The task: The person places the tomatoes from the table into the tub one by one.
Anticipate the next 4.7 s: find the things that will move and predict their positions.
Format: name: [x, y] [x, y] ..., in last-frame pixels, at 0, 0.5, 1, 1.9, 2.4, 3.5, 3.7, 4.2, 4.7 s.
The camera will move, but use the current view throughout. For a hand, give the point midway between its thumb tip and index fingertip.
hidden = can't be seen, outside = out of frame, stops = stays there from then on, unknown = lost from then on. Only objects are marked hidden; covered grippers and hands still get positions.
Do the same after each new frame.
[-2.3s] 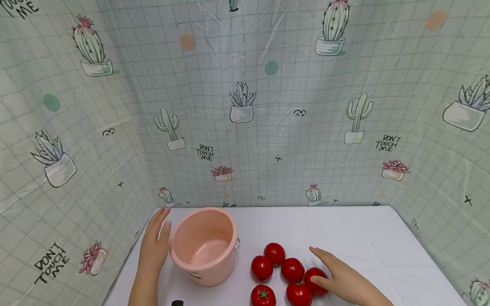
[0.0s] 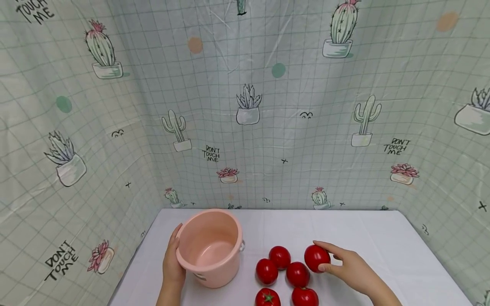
red tomato: [317, 258] [291, 227] [254, 216] [204, 229] [196, 238] [220, 261] stops
right hand: [315, 252] [292, 221] [259, 207] [210, 221] [202, 232] [207, 238] [208, 236] [221, 226] [274, 231]

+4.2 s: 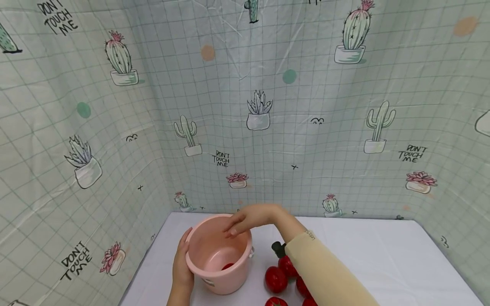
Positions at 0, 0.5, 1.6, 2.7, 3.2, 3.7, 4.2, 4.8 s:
red tomato: [302, 286] [302, 286] [302, 286] [302, 286] [310, 283] [311, 281] [309, 267] [301, 247]
pink plastic tub: [219, 254] [219, 254] [223, 253] [236, 251] stops
left hand: [192, 229] [192, 229] [197, 228] [211, 224] stops
right hand: [230, 231] [283, 238] [318, 279] [313, 278] [310, 279] [312, 274] [311, 259] [303, 240]

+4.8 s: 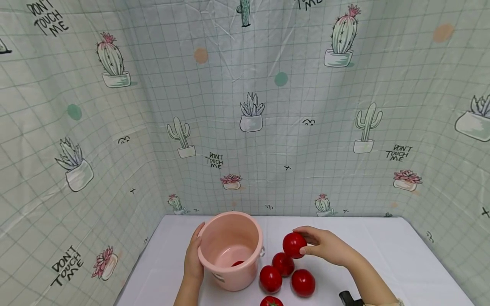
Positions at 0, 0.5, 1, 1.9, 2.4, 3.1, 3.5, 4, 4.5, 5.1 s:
red tomato: [295, 245] [283, 224] [261, 214] [226, 225] [222, 235] [223, 242] [233, 255] stops
right hand: [297, 239] [285, 219] [264, 208] [229, 220] [223, 229] [224, 236] [224, 235] [226, 222] [259, 223] [298, 260]

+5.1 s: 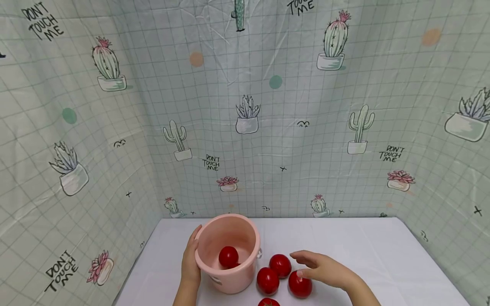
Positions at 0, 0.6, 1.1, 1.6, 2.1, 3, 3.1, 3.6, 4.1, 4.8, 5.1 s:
red tomato: [300, 284] [300, 284] [301, 284] [301, 284] [302, 283] [297, 266] [296, 263] [296, 250] [292, 239] [282, 226] [274, 223]
right hand: [295, 261] [299, 277] [301, 277] [301, 278] [301, 278] [297, 260] [296, 257] [297, 245] [294, 234] [284, 222] [276, 219]

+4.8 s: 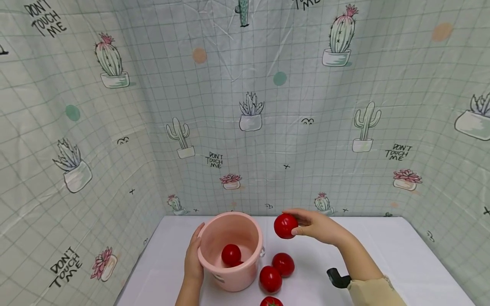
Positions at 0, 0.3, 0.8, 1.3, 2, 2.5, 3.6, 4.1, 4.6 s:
red tomato: [286, 226] [277, 222] [265, 218] [253, 218] [237, 225] [231, 233] [220, 262] stops
right hand: [287, 221] [280, 217] [268, 212] [255, 212] [239, 217] [231, 225] [223, 232] [226, 230] [232, 226]

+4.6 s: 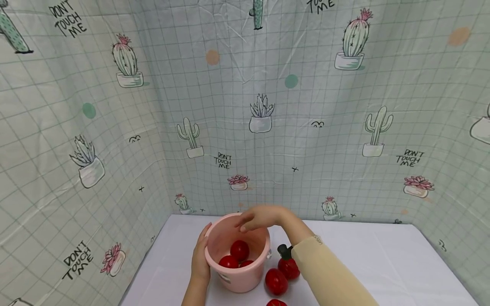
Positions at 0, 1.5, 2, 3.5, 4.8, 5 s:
red tomato: [289, 268] [289, 268] [289, 267] [291, 265] [292, 244] [291, 236]
right hand: [240, 227] [283, 245] [284, 254] [285, 257] [287, 236] [287, 229]

